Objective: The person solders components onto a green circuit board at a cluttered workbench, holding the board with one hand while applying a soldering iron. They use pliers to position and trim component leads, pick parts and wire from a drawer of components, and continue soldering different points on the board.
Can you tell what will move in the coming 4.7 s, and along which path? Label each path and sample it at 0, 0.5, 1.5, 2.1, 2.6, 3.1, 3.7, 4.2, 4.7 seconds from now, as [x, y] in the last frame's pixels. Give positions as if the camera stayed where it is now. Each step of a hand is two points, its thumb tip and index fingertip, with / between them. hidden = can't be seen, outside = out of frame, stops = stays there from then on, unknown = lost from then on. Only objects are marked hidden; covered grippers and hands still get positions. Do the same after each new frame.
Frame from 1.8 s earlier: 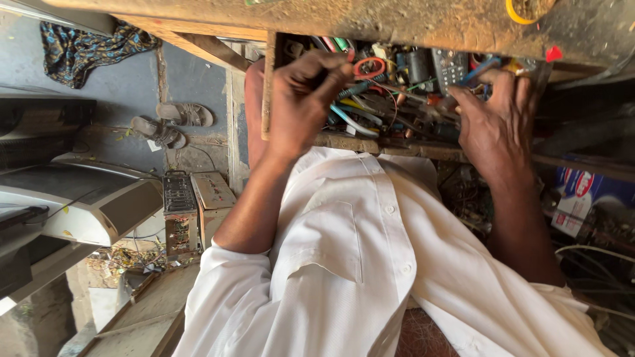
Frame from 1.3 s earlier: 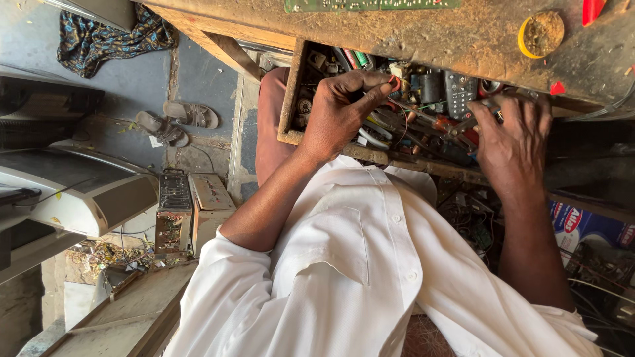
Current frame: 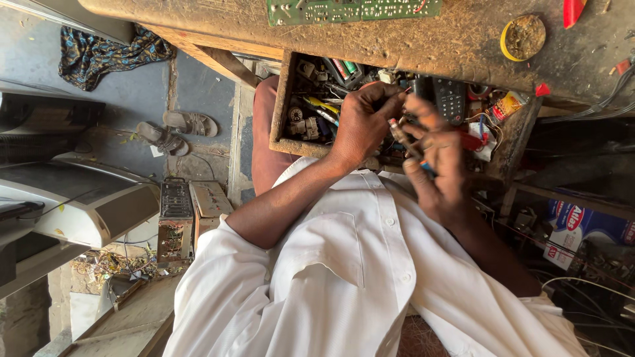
blue and red handled wire cutter pliers: [415, 149] [452, 141] [433, 129] [431, 128] [431, 126] [482, 116] [449, 131] [440, 140] [427, 141]
short thin red wire: [406, 91] [414, 95] [416, 105] [413, 103] [409, 109] [399, 101] [403, 93] [408, 101] [411, 102]
left hand: [401, 98]/[403, 96] [410, 101]/[416, 96] [409, 113]/[418, 103] [410, 110]/[415, 100] [424, 131]/[406, 110] [415, 112]/[382, 123] [401, 104]/[397, 98] [399, 119]/[421, 88] [400, 121]/[428, 85]
right hand: [407, 158]/[421, 140] [438, 136]/[453, 107] [431, 125]/[442, 111] [431, 131]/[438, 120] [426, 132]/[435, 124] [465, 119]/[468, 116] [440, 131]/[450, 115] [430, 140]/[437, 122] [420, 146]/[430, 121]

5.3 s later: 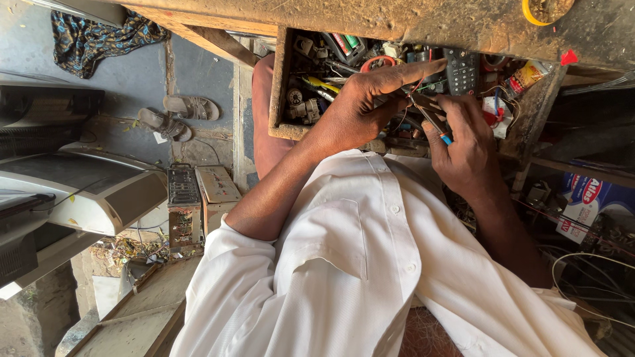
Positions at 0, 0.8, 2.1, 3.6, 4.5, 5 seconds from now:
blue and red handled wire cutter pliers: [433, 119] [431, 119] [448, 117] [443, 104] [441, 106] [467, 116]
short thin red wire: [417, 85] [415, 86] [416, 85] [417, 82] [415, 80] [442, 88]
left hand: [408, 102]/[439, 64] [407, 102]/[437, 64] [403, 88]/[407, 73] [411, 86]/[424, 76] [413, 90]/[419, 78] [435, 99]/[445, 87]
right hand: [427, 125]/[438, 98] [425, 125]/[436, 100] [438, 118]/[450, 98] [435, 105]/[448, 89] [432, 105]/[446, 104] [454, 106]/[468, 108]

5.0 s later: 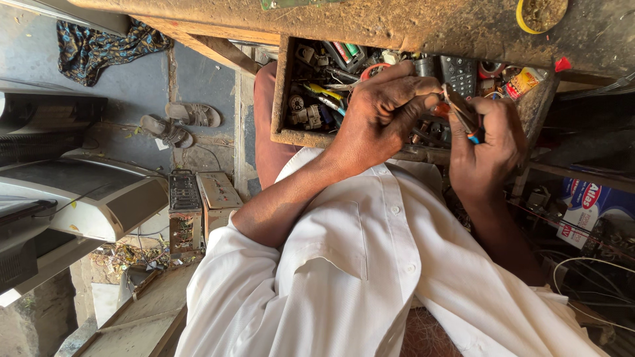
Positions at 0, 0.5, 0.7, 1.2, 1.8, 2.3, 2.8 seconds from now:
blue and red handled wire cutter pliers: [462, 116] [443, 121] [437, 122] [436, 99] stops
short thin red wire: [440, 92] [379, 83] [390, 81] [392, 84] [397, 66] [405, 75] [401, 72]
round yellow flux tin: [542, 12] [542, 12] [542, 12] [542, 12] [461, 71] [440, 76] [434, 78]
left hand: [433, 102]/[442, 91] [372, 94]/[377, 92] [384, 92]/[389, 84] [389, 100]/[387, 85] [401, 84]/[396, 62] [410, 90]/[403, 72] [406, 89]/[399, 68]
right hand: [451, 109]/[465, 112] [533, 104]/[563, 98] [428, 122]/[456, 99] [505, 40]/[576, 4] [439, 90]/[492, 57] [427, 94]/[465, 60] [424, 94]/[458, 62]

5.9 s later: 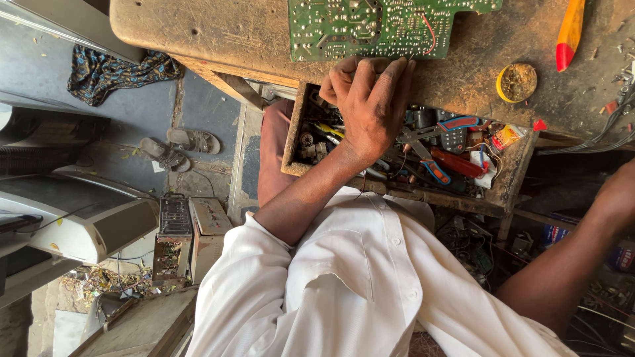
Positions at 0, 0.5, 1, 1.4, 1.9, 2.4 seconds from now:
soldering iron: hidden hidden [608, 103] [542, 93] [536, 85] [535, 85]
left hand: [406, 73]/[403, 58] [407, 74]/[404, 54] [411, 70]/[409, 46] [415, 71]/[413, 42] stops

